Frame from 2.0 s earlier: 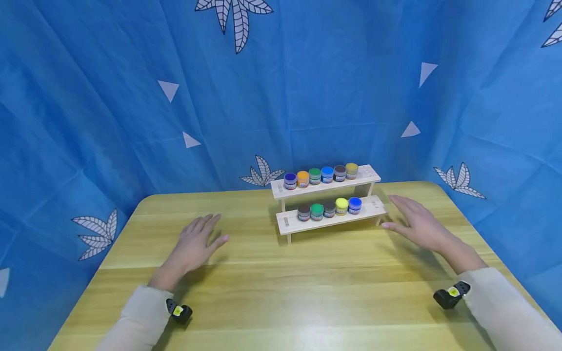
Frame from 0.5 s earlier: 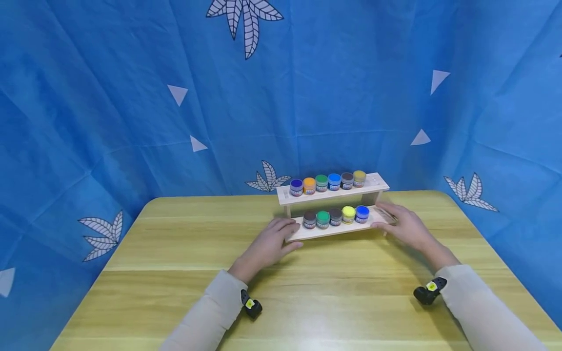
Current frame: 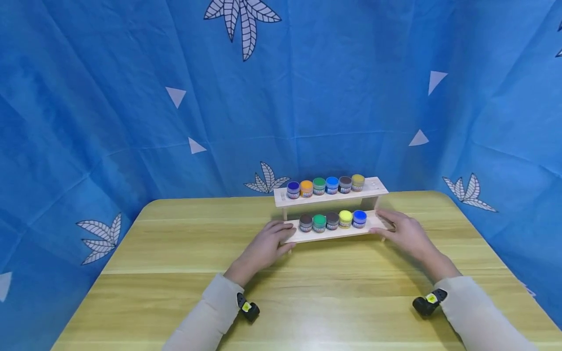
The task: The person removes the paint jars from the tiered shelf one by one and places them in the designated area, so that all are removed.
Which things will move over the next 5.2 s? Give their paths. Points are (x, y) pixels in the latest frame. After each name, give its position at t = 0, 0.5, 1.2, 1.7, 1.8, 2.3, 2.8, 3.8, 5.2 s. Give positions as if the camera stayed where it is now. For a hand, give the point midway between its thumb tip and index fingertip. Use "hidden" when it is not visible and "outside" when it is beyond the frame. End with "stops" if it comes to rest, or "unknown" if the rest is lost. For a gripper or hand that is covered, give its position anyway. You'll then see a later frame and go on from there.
two-tier wooden shelf: (333, 210) (328, 216) (325, 226) stops
purple-lidded paint jar: (293, 190) (288, 194) (282, 202) (282, 203) (282, 204) (282, 204) (282, 204) (279, 204) (249, 216)
orange-lidded paint jar: (306, 188) (302, 193) (297, 201) stops
green-lidded paint jar: (319, 185) (315, 190) (311, 199) stops
light-blue-lidded paint jar: (332, 184) (328, 190) (325, 199) stops
left hand: (297, 235) (291, 239) (283, 248) (281, 252) (282, 252) (281, 234) (278, 205) (284, 201) (254, 214)
right hand: (374, 218) (370, 229) (368, 244) (364, 246) stops

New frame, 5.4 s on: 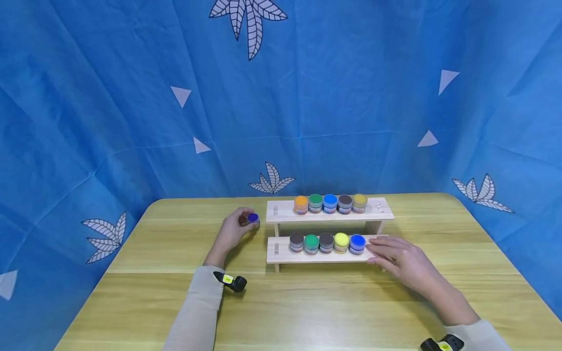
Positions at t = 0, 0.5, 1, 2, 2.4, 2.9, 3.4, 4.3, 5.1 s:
orange-lidded paint jar: (300, 205) (300, 205) (300, 205) (300, 205) (300, 205) (301, 204) (295, 204) (260, 204) (240, 213)
left hand: (258, 218) (260, 221) (258, 217) (288, 203) (302, 203) (307, 202) (302, 203) (267, 200) (247, 209)

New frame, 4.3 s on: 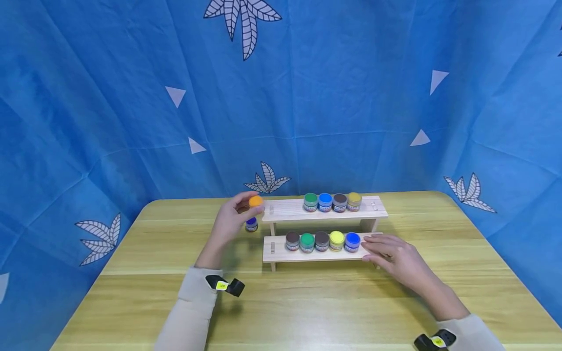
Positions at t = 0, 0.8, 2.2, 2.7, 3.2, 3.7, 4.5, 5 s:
orange-lidded paint jar: (256, 204) (236, 212) (239, 224) stops
left hand: (263, 200) (243, 209) (244, 220) (242, 218) (241, 208) (251, 203) (291, 202) (309, 201)

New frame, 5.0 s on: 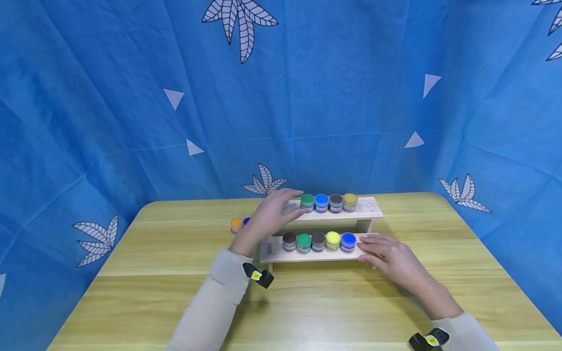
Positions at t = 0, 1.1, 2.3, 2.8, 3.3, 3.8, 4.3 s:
green-lidded paint jar: (307, 202) (303, 202) (253, 204) (238, 210) (228, 213) (220, 216) (219, 220)
left hand: (306, 201) (307, 198) (259, 200) (243, 205) (233, 207) (225, 209) (222, 214)

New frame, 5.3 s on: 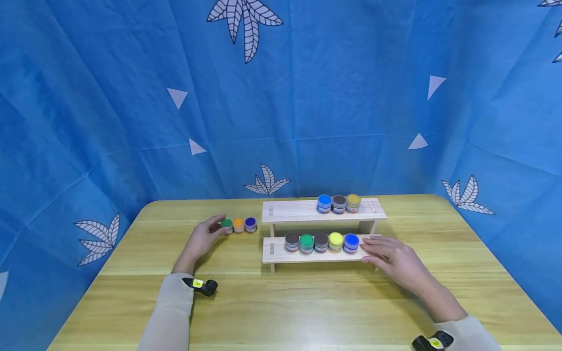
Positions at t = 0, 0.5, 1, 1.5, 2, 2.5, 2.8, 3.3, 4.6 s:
light-blue-lidded paint jar: (324, 204) (324, 204) (324, 204) (324, 204) (324, 204) (324, 204) (324, 204) (324, 203) (292, 202)
left hand: (230, 220) (228, 212) (238, 206) (266, 205) (300, 201) (316, 200) (322, 198) (328, 199) (297, 198)

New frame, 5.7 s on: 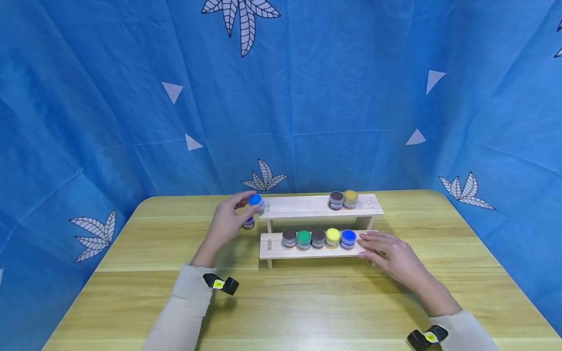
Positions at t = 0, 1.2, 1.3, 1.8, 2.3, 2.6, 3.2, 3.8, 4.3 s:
light-blue-lidded paint jar: (256, 204) (245, 222) (245, 223) (246, 231) (247, 236) (247, 236) (248, 239) (248, 239) hidden
left hand: (262, 199) (248, 217) (248, 219) (252, 227) (254, 233) (253, 232) (250, 216) (284, 202) (313, 201)

